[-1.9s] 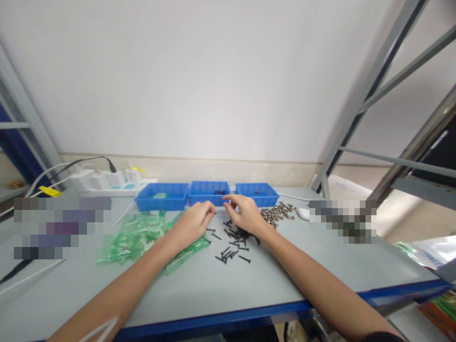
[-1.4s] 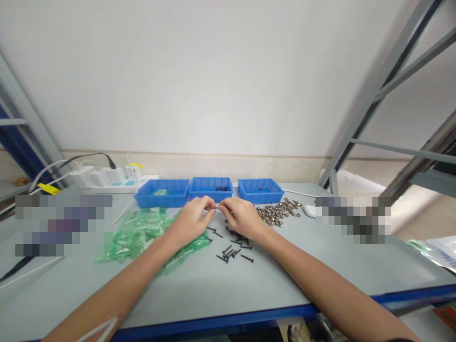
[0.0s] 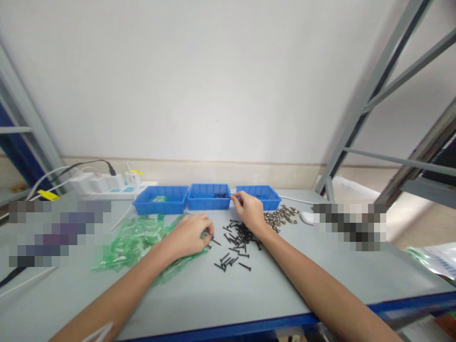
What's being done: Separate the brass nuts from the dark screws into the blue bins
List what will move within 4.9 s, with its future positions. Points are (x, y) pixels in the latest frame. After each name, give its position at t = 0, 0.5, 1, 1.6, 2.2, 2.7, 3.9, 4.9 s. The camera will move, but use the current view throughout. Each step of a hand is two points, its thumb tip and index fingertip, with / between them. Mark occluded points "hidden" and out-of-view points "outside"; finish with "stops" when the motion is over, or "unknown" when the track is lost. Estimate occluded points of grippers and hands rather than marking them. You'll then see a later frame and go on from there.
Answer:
white inline cable switch: (306, 218) (306, 218) (306, 216) (303, 197) (304, 204) stops
dark screw: (210, 236) (215, 225) (214, 224) (214, 224) (217, 219) (221, 219) (221, 220) hidden
left hand: (209, 234)/(211, 236) (211, 225)/(213, 228) (210, 222)/(213, 226) (212, 222)/(218, 222) (217, 217)/(217, 217) (217, 220)/(218, 224) (218, 223)/(217, 224) (212, 240)/(214, 242)
right hand: (233, 197)/(233, 198) (239, 193)/(240, 195) (305, 212)/(304, 212) (300, 193)/(298, 193) (220, 226)/(218, 226) (223, 223)/(222, 219) (225, 222)/(223, 220) (238, 192)/(239, 188)

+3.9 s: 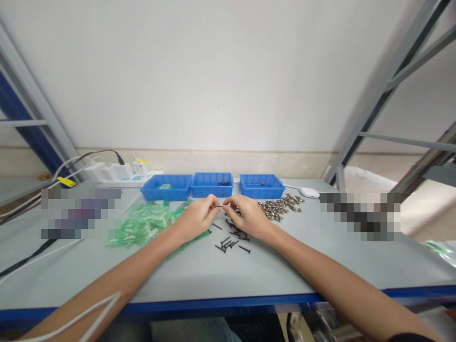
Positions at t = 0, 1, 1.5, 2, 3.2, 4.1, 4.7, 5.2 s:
pile of brass nuts: (279, 207) (279, 207) (279, 207) (279, 207) (279, 207) (279, 207) (279, 207) (269, 209)
dark screw: hidden (216, 228) (213, 210) (216, 207) (216, 205) (218, 204) hidden hidden
left hand: (219, 208)/(218, 210) (213, 224)/(215, 227) (212, 218)/(212, 220) (213, 208)/(213, 213) (214, 206)/(212, 213) (216, 206)/(217, 210) (217, 209)/(216, 207) (220, 212)/(220, 212)
right hand: (225, 207)/(224, 206) (239, 180)/(241, 176) (213, 219)/(215, 213) (219, 212)/(218, 213) (221, 207)/(218, 205) (223, 206)/(222, 208) (299, 177)/(292, 185) (283, 197)/(280, 203)

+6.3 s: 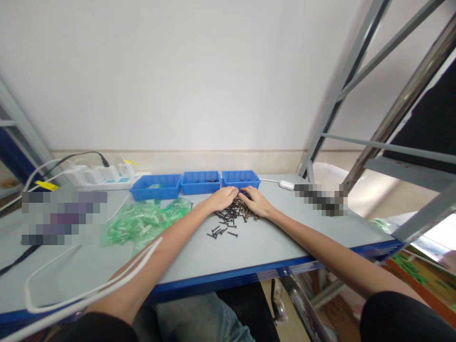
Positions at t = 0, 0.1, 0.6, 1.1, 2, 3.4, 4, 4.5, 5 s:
pile of brass nuts: (243, 207) (241, 208) (234, 214) (234, 212) (218, 212) (228, 212) (224, 213) (233, 215) (235, 217)
pile of dark screws: (227, 217) (226, 217) (223, 222) (224, 229) (212, 218) (225, 216) (215, 219) (225, 217) (223, 225)
left hand: (239, 190)/(239, 195) (238, 189)/(240, 195) (231, 196)/(233, 199) (232, 263)/(225, 214) (218, 228)/(201, 197) (236, 218)/(229, 205) (213, 245)/(208, 219) (236, 217)/(231, 199) (224, 206)/(226, 207)
right hand: (238, 194)/(237, 193) (238, 194)/(235, 197) (227, 196)/(227, 204) (250, 215)/(244, 198) (221, 243)/(209, 201) (226, 237)/(213, 197) (220, 222)/(211, 198) (225, 197)/(216, 194) (243, 220)/(241, 221)

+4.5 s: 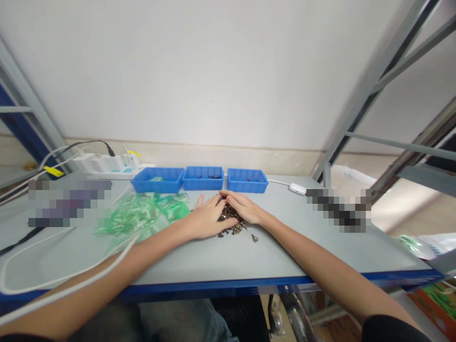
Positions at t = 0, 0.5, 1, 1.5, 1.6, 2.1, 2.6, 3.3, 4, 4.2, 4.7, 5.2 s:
pile of dark screws: (224, 219) (220, 228) stops
left hand: (236, 220)/(233, 199) (224, 206)/(227, 207) (224, 203)/(229, 203) (227, 207)/(228, 204) (226, 204)/(227, 202) (226, 203)/(226, 200) (224, 203)/(223, 206) (225, 205)/(224, 204) (224, 201)/(221, 210) (225, 205)/(224, 204) (224, 201)/(223, 205) (225, 201)/(221, 211)
right hand: (226, 197)/(218, 192) (244, 223)/(241, 224) (231, 204)/(231, 207) (228, 202)/(228, 204) (230, 202)/(227, 202) (232, 200)/(229, 201) (229, 203)/(226, 201) (228, 201)/(229, 208) (229, 203)/(227, 205) (230, 201)/(229, 203) (228, 204)/(226, 203) (227, 206)/(226, 206)

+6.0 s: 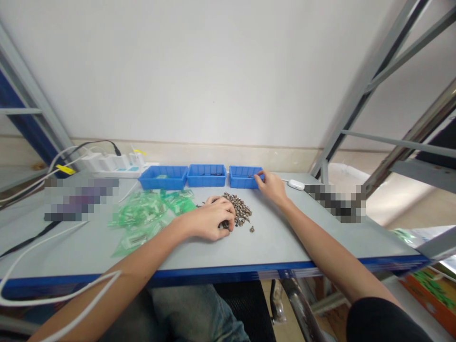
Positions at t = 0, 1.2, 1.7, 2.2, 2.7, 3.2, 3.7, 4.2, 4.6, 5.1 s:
left hand: (228, 231)/(230, 235) (228, 195)/(229, 194) (226, 195)/(226, 195) stops
right hand: (255, 176)/(258, 176) (233, 191)/(234, 198) (235, 190)/(236, 197) (231, 195)/(230, 192) (232, 196)/(230, 195) (232, 195)/(229, 195) (232, 195)/(229, 194) (231, 196)/(229, 198) stops

